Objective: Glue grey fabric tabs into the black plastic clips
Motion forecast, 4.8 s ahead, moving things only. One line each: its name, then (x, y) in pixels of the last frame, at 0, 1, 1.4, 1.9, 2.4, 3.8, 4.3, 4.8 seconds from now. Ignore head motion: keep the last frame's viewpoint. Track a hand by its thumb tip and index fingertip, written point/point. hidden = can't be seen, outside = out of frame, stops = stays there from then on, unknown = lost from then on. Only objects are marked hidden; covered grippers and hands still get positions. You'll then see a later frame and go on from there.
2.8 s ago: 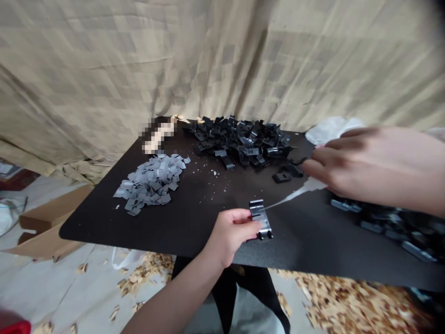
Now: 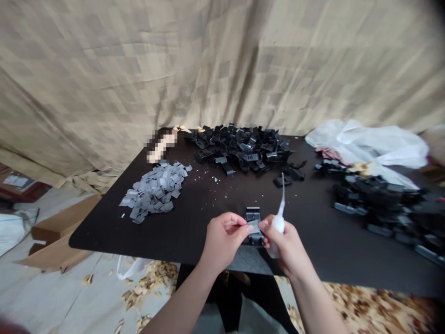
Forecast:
white glue bottle with long nozzle: (277, 230) (273, 235) (269, 235) (266, 239) (265, 246) hidden (302, 160) (232, 171)
black plastic clip: (254, 227) (248, 235) (247, 236) (244, 241) (243, 242) hidden hidden hidden
grey fabric tab: (253, 226) (248, 219) (247, 220) (243, 221) (241, 220) hidden hidden hidden
left hand: (252, 227)/(248, 228) (246, 217)/(243, 219) (245, 218)/(247, 211) (250, 223)/(253, 222) (251, 220)/(251, 221) unknown
right hand: (257, 223)/(264, 232) (252, 228)/(261, 238) (250, 229)/(258, 238) (246, 233)/(255, 243) (245, 238)/(253, 250) unknown

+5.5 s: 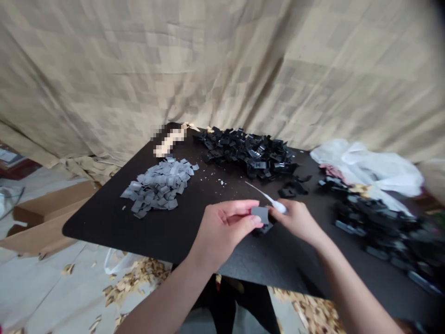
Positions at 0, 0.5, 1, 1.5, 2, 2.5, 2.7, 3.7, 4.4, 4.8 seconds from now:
white glue bottle with long nozzle: (279, 207) (271, 217) (278, 214) (288, 210) (283, 213) (291, 190) (317, 201) (317, 206) (319, 202) (318, 202)
black plastic clip: (264, 225) (264, 229) (263, 234) (263, 240) (261, 246) (253, 242) (257, 241) (262, 242) (263, 243) (256, 240)
grey fabric tab: (259, 215) (278, 228) (249, 219) (248, 226) (257, 232) (252, 233) (254, 234) (257, 238) (260, 237) (253, 234)
left hand: (258, 218)/(259, 202) (276, 235)/(282, 219) (252, 225)/(251, 215) (251, 234)/(241, 231) (261, 232)/(255, 225) (263, 232)/(265, 239) (264, 233)/(267, 237) (265, 239)/(269, 245) (269, 237)/(272, 244) (263, 233)/(266, 238)
right hand: (268, 209)/(276, 216) (263, 220)/(266, 225) unknown

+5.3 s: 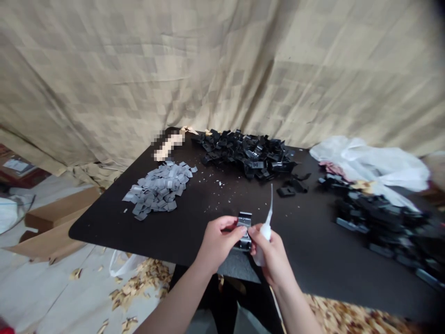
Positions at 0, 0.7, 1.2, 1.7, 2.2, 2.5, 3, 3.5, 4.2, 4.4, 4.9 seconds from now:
white glue bottle with long nozzle: (264, 239) (261, 240) (261, 240) (262, 244) (263, 246) (269, 244) (392, 207) (339, 199) (290, 192) (295, 199) (299, 218)
black plastic clip: (244, 233) (242, 232) (242, 236) (241, 242) (241, 251) (246, 251) (375, 202) hidden hidden hidden hidden
black plastic clip: (286, 191) (286, 191) (286, 191) (286, 191) (286, 191) (286, 191) (286, 191) (286, 191) (285, 198) (285, 200) (278, 215)
left hand: (246, 227)/(246, 223) (238, 222)/(236, 222) (241, 220)/(238, 220) (244, 223)/(242, 214) (247, 231)/(246, 233) (250, 225)/(250, 223) (219, 208)/(220, 212) (217, 212)/(215, 213) (172, 198)/(170, 191) (169, 202)/(170, 194) (170, 205)/(173, 202)
right hand: (248, 227)/(251, 236) (245, 228)/(251, 242) (245, 230)/(250, 243) (246, 234)/(253, 246) (246, 242)/(255, 254) (251, 239)/(260, 252) (366, 202)/(374, 214) (406, 181)/(413, 186) (279, 193)/(286, 188) (287, 205)/(287, 194) (280, 209)/(278, 211)

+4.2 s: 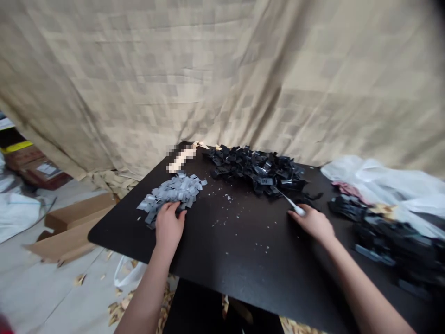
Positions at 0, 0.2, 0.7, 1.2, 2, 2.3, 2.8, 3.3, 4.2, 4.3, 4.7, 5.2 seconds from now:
white glue bottle with long nozzle: (300, 212) (306, 220) (309, 240) (281, 240) (284, 244) (287, 247) (283, 250) (349, 222) (331, 226) (332, 226) (338, 221) (343, 210)
black plastic clip: (295, 217) (295, 220) (287, 236) (265, 237) (270, 237) (271, 241) (265, 246) (270, 253) (275, 255) (276, 256) (276, 257) (271, 253)
grey fabric tab: hidden hidden (181, 218) (281, 269) (266, 250) (279, 275) (265, 262) (272, 267) (279, 275) (280, 276) (280, 277) (275, 271)
left hand: (182, 210)/(181, 202) (179, 213)/(181, 205) (180, 216)/(183, 213) (264, 272)/(276, 275) (262, 256)/(266, 252) (267, 272)/(281, 278) (270, 261)/(260, 263) (279, 265)/(270, 270) (284, 274)/(275, 276) (284, 273)/(275, 275) (283, 273)/(274, 276) (279, 268)/(272, 271)
right hand: (289, 212)/(296, 207) (297, 225)/(297, 213) (289, 229)/(288, 231) (264, 233)/(274, 245) (268, 235)/(276, 247) (271, 237)/(281, 252) (264, 241)/(272, 253) (349, 212)/(365, 214) (340, 213)/(350, 219) (339, 213)/(351, 219) (350, 208)/(356, 217) (339, 215)/(354, 213)

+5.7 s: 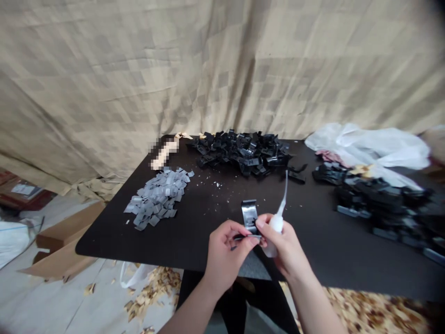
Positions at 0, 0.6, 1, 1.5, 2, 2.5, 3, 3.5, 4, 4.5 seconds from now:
white glue bottle with long nozzle: (275, 230) (274, 233) (273, 234) (272, 236) (272, 237) (273, 237) (422, 180) (305, 165) (252, 173) (248, 171)
black plastic clip: (250, 220) (249, 222) (248, 225) (247, 227) (246, 231) (248, 231) (387, 181) hidden hidden hidden
grey fabric tab: (253, 237) (250, 213) (248, 212) (247, 211) (246, 213) (247, 213) hidden hidden hidden hidden
left hand: (257, 238)/(250, 236) (247, 211)/(243, 212) (246, 208)/(241, 209) (248, 208)/(245, 201) (246, 212)/(247, 208) (251, 215)/(251, 213) unknown
right hand: (256, 223)/(257, 228) (252, 221)/(261, 234) (251, 223)/(260, 236) (249, 224)/(260, 239) (248, 228)/(260, 242) (248, 230)/(258, 240) (388, 186)/(405, 194) (294, 167)/(297, 167) (252, 174)/(249, 171) (247, 172)/(245, 168)

